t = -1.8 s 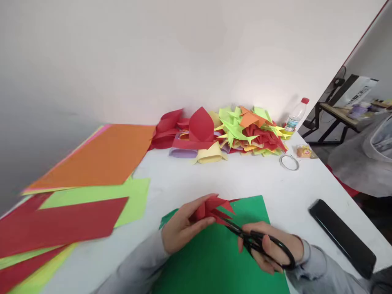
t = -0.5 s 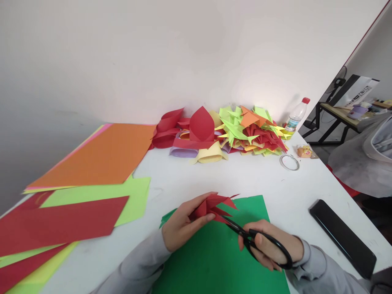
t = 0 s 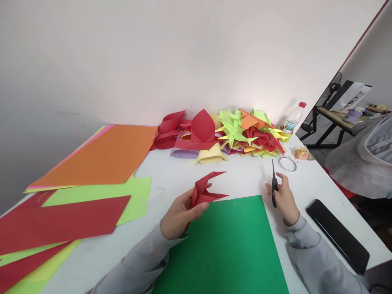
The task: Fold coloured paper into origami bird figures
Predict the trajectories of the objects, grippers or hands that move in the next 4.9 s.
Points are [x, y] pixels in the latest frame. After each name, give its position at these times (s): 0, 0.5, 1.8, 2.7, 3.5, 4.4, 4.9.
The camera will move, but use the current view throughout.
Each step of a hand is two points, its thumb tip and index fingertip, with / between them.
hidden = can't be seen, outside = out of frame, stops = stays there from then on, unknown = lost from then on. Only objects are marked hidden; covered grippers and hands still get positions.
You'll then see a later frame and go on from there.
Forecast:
black scissors: [274, 184] [277, 175] [279, 183] stops
red origami bird: [201, 192] [205, 205] [216, 232] [221, 218] [220, 224] [209, 208] [212, 209]
left hand: [208, 202]/[211, 186] [214, 207]/[218, 208] [223, 217]/[223, 247] [222, 217]/[223, 212] [233, 234]/[220, 246] [224, 214]/[209, 226] [224, 214]/[215, 228]
right hand: [266, 183]/[274, 175] [278, 183]/[277, 176] [223, 226]/[230, 222] [230, 211]/[230, 212] [223, 222]/[230, 223] [232, 210]/[230, 205] [231, 211]/[230, 205]

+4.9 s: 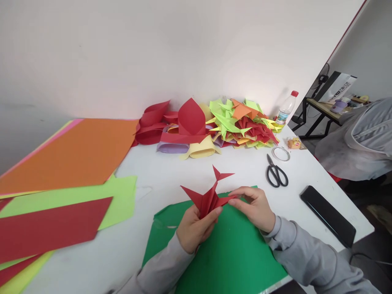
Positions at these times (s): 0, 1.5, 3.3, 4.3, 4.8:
red origami bird: [208, 203] [205, 210] [204, 209] [201, 207] [202, 207]
left hand: [221, 206]/[212, 222] [223, 206]/[219, 218] [223, 206]/[217, 215] [217, 203]/[215, 210] [219, 204]/[206, 218]
right hand: [228, 203]/[227, 197] [227, 204]/[227, 212] [227, 202]/[228, 202] stops

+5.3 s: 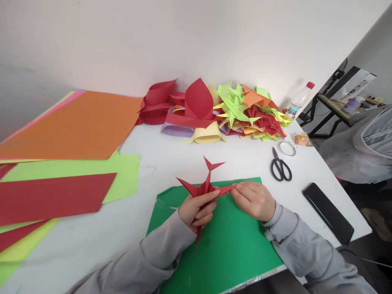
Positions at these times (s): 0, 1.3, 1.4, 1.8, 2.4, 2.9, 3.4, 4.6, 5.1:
left hand: [222, 190]/[208, 203] [225, 194]/[220, 199] [225, 194]/[221, 198] [224, 196]/[222, 201] [225, 198]/[222, 201] [224, 195]/[219, 202] [225, 194]/[219, 200] [228, 194]/[220, 201] [222, 196]/[217, 206]

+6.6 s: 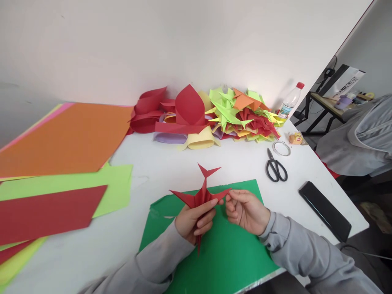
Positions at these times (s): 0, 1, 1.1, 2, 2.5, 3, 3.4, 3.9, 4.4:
red origami bird: [202, 199] [200, 197] [198, 195] [202, 199] [206, 205] [216, 215] [216, 214] [222, 208] [228, 199]
left hand: [221, 199]/[221, 207] [219, 197]/[218, 194] [217, 195]/[215, 191] [220, 199]/[217, 193] [219, 205]/[222, 214] [220, 202]/[232, 233] [215, 200]/[226, 238] [226, 226]/[232, 227] [209, 190]/[206, 186]
right hand: [229, 189]/[227, 200] [230, 186]/[232, 198] [230, 192]/[232, 200] [230, 196]/[227, 202] [235, 186]/[230, 186] [227, 205]/[216, 202] [221, 211]/[215, 206] [225, 199]/[223, 207] [229, 190]/[229, 198]

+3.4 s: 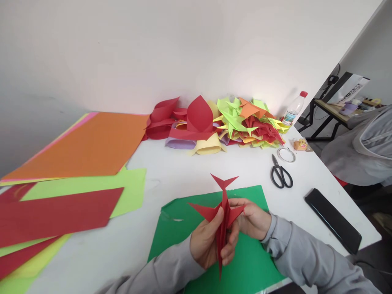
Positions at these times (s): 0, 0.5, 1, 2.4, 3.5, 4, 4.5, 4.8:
red origami bird: [224, 217] [229, 212] [234, 203] [229, 208] [232, 205] [233, 203] [233, 201] [234, 200]
left hand: [223, 204]/[233, 241] [233, 229]/[238, 232] [217, 193]/[214, 191] [213, 203]/[210, 195] [209, 199]/[212, 198] [213, 199]/[216, 199] [216, 199]/[213, 197] [218, 201]/[214, 200]
right hand: [228, 215]/[222, 210] [232, 203]/[230, 211] [236, 195]/[236, 202] [231, 200]/[231, 206] [233, 197]/[233, 204] [233, 195]/[232, 201] [235, 193]/[234, 199] [235, 192]/[234, 197]

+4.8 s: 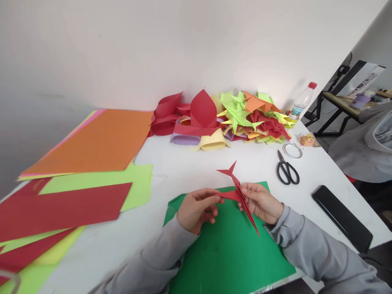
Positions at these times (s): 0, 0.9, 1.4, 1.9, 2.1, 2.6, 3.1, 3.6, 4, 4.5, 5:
red origami bird: [239, 196] [241, 195] [241, 195] [241, 195] [241, 196] [242, 197] [241, 205] [215, 186] [215, 188] stops
left hand: [224, 197]/[220, 196] [227, 198]/[223, 200] [225, 199]/[223, 200] [229, 201]/[223, 203] [228, 199]/[223, 204] [228, 202]/[230, 211] [239, 216]/[233, 221] [229, 200]/[222, 198] [229, 204]/[223, 201] stops
right hand: [241, 188]/[240, 193] [242, 188]/[240, 192] [242, 189]/[241, 193] [242, 188]/[240, 192] [242, 188]/[241, 192] [242, 190]/[241, 194] [240, 195]/[239, 198] [237, 201]/[237, 202] [239, 209]/[233, 211] [239, 212]/[234, 217] [240, 213]/[237, 217]

